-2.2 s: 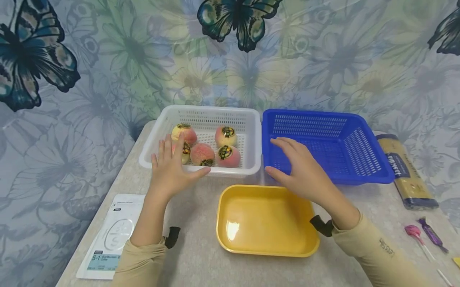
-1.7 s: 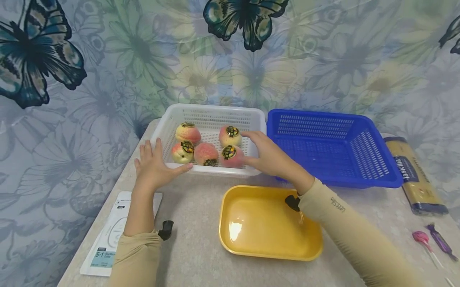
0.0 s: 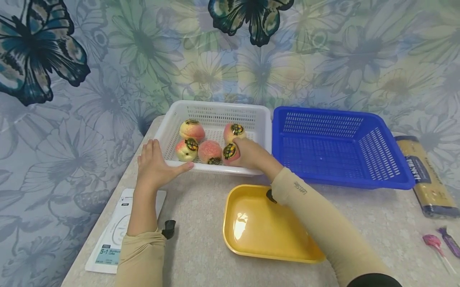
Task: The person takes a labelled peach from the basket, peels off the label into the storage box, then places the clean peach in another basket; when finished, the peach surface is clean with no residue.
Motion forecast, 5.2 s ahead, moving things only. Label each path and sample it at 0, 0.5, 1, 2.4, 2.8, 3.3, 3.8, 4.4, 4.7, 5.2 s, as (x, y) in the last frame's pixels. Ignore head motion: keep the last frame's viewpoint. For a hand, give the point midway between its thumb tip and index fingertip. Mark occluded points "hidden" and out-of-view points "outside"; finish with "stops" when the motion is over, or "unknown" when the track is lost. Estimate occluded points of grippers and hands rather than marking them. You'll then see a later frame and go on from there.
pink peach: (233, 153) (240, 141) (255, 147) (273, 162) (274, 163) (276, 164) (281, 166) (290, 166) (300, 165) (318, 163)
round fruit label with white back: (229, 150) (236, 139) (253, 144) (270, 160) (270, 161) (272, 161) (274, 163) (265, 168) (258, 179) (259, 208)
right hand: (223, 154) (227, 144) (243, 145) (260, 161) (260, 162) (261, 163) (268, 165) (279, 165) (289, 164) (307, 161)

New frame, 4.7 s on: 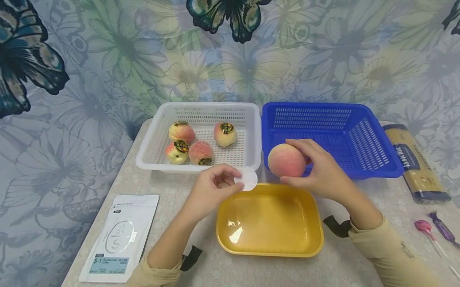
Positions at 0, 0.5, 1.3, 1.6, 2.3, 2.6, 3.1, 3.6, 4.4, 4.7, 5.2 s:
pink peach: (287, 162) (305, 159) (318, 159) (323, 158) (343, 149) (346, 147) (341, 144) (340, 147) (344, 149) stops
round fruit label with white back: (246, 179) (250, 207) (249, 214) stops
left hand: (236, 182) (240, 209) (238, 211) (237, 211) (258, 163) (262, 157) (262, 157) (262, 157) (258, 159) (239, 160) (184, 145)
right hand: (277, 161) (294, 157) (307, 157) (312, 157) (337, 148) (338, 144) (332, 144) (333, 147) (328, 132) (301, 129) (253, 146)

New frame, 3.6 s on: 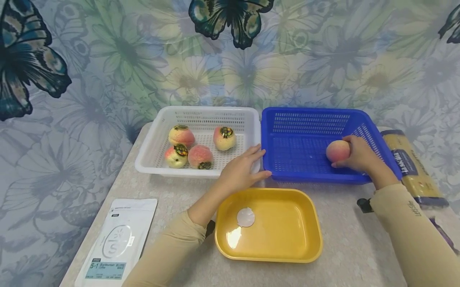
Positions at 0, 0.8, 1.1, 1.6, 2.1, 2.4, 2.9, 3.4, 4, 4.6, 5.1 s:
yellow and red peach: (176, 156) (176, 156) (176, 156) (177, 154) (176, 156) (176, 155) (176, 154) (182, 146) (217, 152) (233, 160) (235, 161)
round fruit label with white back: (180, 150) (180, 150) (180, 150) (181, 150) (181, 150) (180, 150) (180, 148) (183, 140) (220, 145) (238, 148) (238, 146)
left hand: (262, 161) (258, 163) (238, 164) (184, 148) (172, 151) (172, 154) (172, 153) (177, 144) (212, 149) (230, 154) (232, 154)
right hand: (332, 151) (327, 137) (300, 133) (253, 150) (243, 157) (243, 157) (244, 157) (243, 156) (238, 147) (232, 158) (237, 156)

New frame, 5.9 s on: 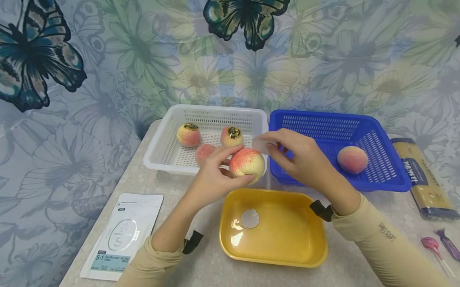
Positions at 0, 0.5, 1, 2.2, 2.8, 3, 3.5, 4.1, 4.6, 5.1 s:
yellow and red peach: (247, 166) (238, 160) (237, 160) (237, 160) (239, 160) (241, 160) (257, 155) (300, 147) (324, 145) (328, 147)
round fruit label with white back: (261, 145) (285, 161) (291, 196) (270, 217) stops
left hand: (244, 161) (234, 157) (231, 157) (232, 157) (235, 157) (237, 156) (253, 151) (297, 140) (323, 143) (325, 144)
right hand: (257, 146) (278, 160) (282, 193) (260, 214) (260, 217) (262, 215) (309, 188) (372, 167) (377, 169) unknown

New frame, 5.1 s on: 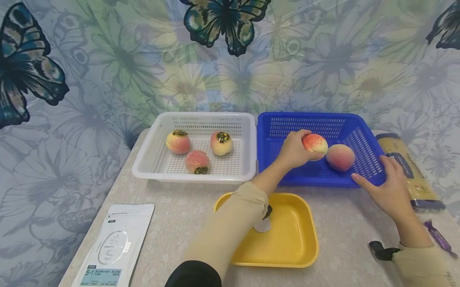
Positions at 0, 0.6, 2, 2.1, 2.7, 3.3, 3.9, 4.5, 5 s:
yellow and red peach: (314, 147) (313, 156) (317, 160) stops
left hand: (311, 144) (309, 153) (303, 137) (278, 140) (173, 155) (155, 162) unknown

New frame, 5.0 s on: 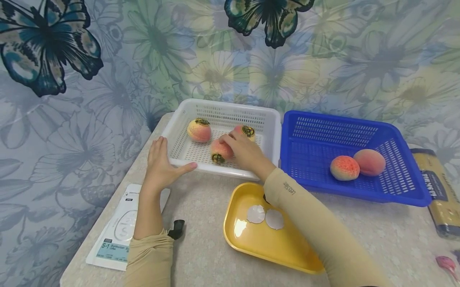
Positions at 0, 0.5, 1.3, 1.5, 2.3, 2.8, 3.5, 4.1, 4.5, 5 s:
pink and yellow peach: (222, 151) (222, 151) (224, 146) (228, 145) (244, 148) (245, 155) (245, 162) (256, 156) (271, 152) (281, 150)
round fruit label with white back: (218, 159) (215, 157) (216, 144) (220, 141) (238, 146) (239, 151) (237, 146) (235, 144) (246, 181) (255, 231)
right hand: (217, 150) (216, 154) (214, 144) (218, 142) (236, 146) (236, 151) (236, 157) (249, 152) (265, 147) (275, 146)

